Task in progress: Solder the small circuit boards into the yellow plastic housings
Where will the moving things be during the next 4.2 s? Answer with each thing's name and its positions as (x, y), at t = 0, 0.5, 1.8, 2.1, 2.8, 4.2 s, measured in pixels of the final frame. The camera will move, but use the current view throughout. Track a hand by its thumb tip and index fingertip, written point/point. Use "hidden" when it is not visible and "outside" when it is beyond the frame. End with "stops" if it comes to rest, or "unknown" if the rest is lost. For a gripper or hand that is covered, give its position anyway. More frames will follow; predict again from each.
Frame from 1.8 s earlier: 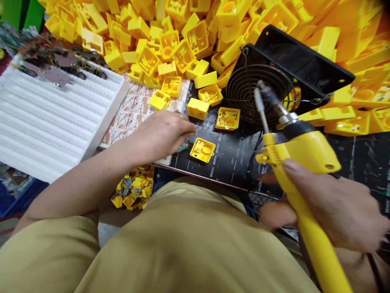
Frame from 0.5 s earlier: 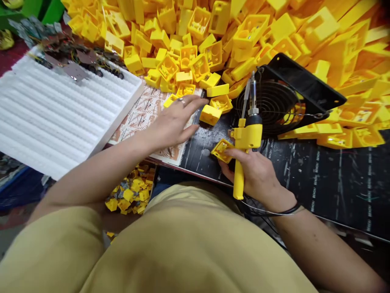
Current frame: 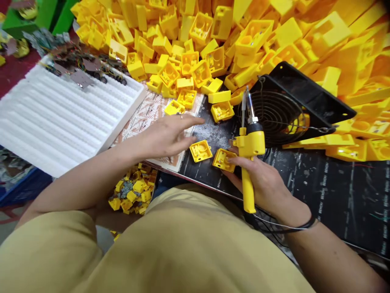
yellow soldering gun: (249, 148) (223, 138) (242, 150) (235, 146) (218, 138) (233, 142)
yellow plastic housing: (224, 160) (216, 159) (227, 163) hidden hidden hidden
yellow plastic housing: (200, 151) (202, 154) (214, 158) (214, 158) (209, 157) (218, 162)
yellow plastic housing: (175, 109) (177, 110) (192, 154) (192, 154) (192, 154) (198, 155)
wired circuit board assembly: hidden hidden hidden hidden (153, 110) (181, 141)
left hand: (199, 147)/(209, 131) (184, 122)/(177, 105) (126, 61)/(123, 69) (119, 54)/(109, 56) (154, 125)/(159, 123) (185, 146)/(180, 147)
right hand: (228, 172)/(228, 162) (210, 167)/(209, 156) (215, 165)/(217, 156) unknown

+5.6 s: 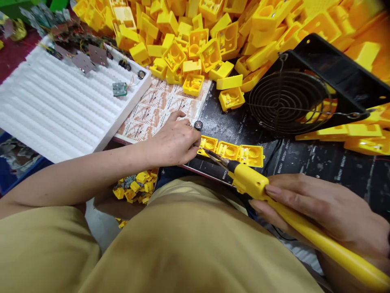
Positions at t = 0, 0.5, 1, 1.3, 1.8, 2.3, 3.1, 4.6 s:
yellow soldering gun: (255, 184) (243, 180) (261, 179) (261, 174) (262, 168) (252, 167) (283, 162) (244, 134)
yellow plastic housing: (228, 151) (228, 151) (228, 151) (228, 151) (228, 151) (228, 151) (228, 151) (215, 154)
wired circuit board assembly: (196, 127) (196, 126) (198, 126) (198, 127) (194, 128) hidden hidden (168, 134)
left hand: (195, 146)/(191, 149) (197, 146)/(191, 147) (198, 146)/(191, 145) (197, 146)/(192, 144) (194, 138)/(193, 141) (196, 138)/(192, 141) (195, 139)/(194, 141) (169, 140)/(169, 141)
right hand: (255, 197)/(261, 190) (243, 200)/(251, 194) (262, 198)/(277, 195) (262, 190)/(274, 173) (264, 183)/(269, 158) (254, 182)/(261, 186) (269, 192)/(283, 171) (215, 164)/(218, 147)

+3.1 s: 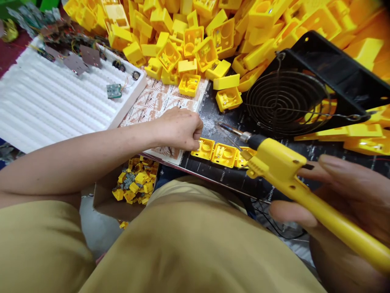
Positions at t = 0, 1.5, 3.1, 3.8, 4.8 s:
yellow soldering gun: (280, 167) (241, 136) (262, 203) (253, 193) (295, 183)
yellow plastic housing: (224, 155) (212, 157) (207, 155) stops
left hand: (192, 142)/(191, 143) (165, 143)/(165, 143) (196, 152)/(192, 155) stops
right hand: (266, 197)/(280, 176) (213, 167)/(215, 150) (263, 218)/(269, 198) (254, 208)/(263, 210) (265, 218)/(307, 179)

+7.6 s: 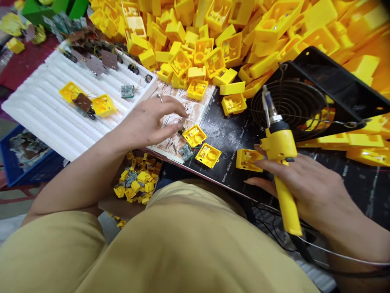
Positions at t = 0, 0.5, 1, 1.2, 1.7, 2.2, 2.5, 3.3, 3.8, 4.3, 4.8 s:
yellow soldering gun: (280, 151) (266, 150) (254, 149) (254, 151) (250, 145) (248, 144) (249, 144) (210, 134) (268, 155) (278, 189) (248, 187)
yellow plastic housing: (249, 160) (239, 162) (231, 164) (230, 163) (229, 156) (222, 157) (221, 158) (226, 159) (229, 160) stops
yellow plastic housing: (208, 155) (184, 153) hidden hidden hidden hidden hidden hidden hidden hidden hidden
yellow plastic housing: (194, 136) (176, 144) hidden hidden hidden hidden hidden hidden hidden hidden hidden
yellow plastic housing: (197, 90) (197, 90) (197, 90) (197, 85) (198, 144) (199, 152) (205, 152) (197, 150) (209, 150) stops
small green circuit board with wires: (127, 91) (127, 91) (127, 91) (127, 91) (127, 91) (127, 91) (127, 91) (145, 116) (180, 145) hidden hidden
left hand: (184, 130)/(189, 120) (176, 145)/(184, 141) (145, 141)/(148, 124) (186, 111)/(194, 91) (194, 157)/(209, 133) (202, 164)/(205, 133) (199, 162)/(205, 133) (155, 101)/(153, 95) (186, 148)/(190, 148) (194, 147)/(196, 149) (195, 147)/(195, 148)

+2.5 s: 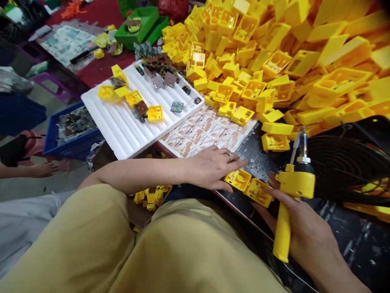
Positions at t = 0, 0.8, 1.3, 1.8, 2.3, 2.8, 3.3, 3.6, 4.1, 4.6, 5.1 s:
yellow soldering gun: (295, 187) (255, 165) (332, 210) (336, 252) (298, 236) (284, 230) (302, 236) (313, 234) (305, 231) (297, 228) (291, 226)
small green circuit board with wires: (177, 107) (197, 132) (218, 165) hidden hidden hidden hidden hidden hidden hidden hidden
left hand: (232, 187)/(244, 161) (209, 121)/(210, 116) (223, 170)/(226, 171) (230, 171)/(230, 173) (231, 172)/(228, 172) (234, 173)/(229, 172) (234, 173)/(229, 173) (234, 171)/(229, 171) (231, 172)/(228, 172) (239, 168)/(235, 168) (239, 168)/(234, 166)
right hand: (257, 205)/(262, 190) (235, 185)/(238, 173) (283, 222)/(289, 220) (350, 270)/(372, 243) (302, 255)/(308, 257) (283, 253)/(294, 255) (308, 253)/(314, 259) (313, 252)/(323, 243) unknown

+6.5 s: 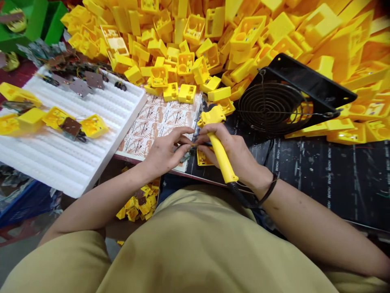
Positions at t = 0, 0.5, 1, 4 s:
yellow soldering gun: (214, 124) (214, 119) (217, 126) (248, 147)
left hand: (188, 145)/(194, 133) (188, 145)/(191, 144) (187, 151)/(190, 150) (150, 168)/(157, 151)
right hand: (201, 147)/(200, 135) (204, 147)/(201, 139) (199, 146)/(196, 136) (232, 174)/(231, 160)

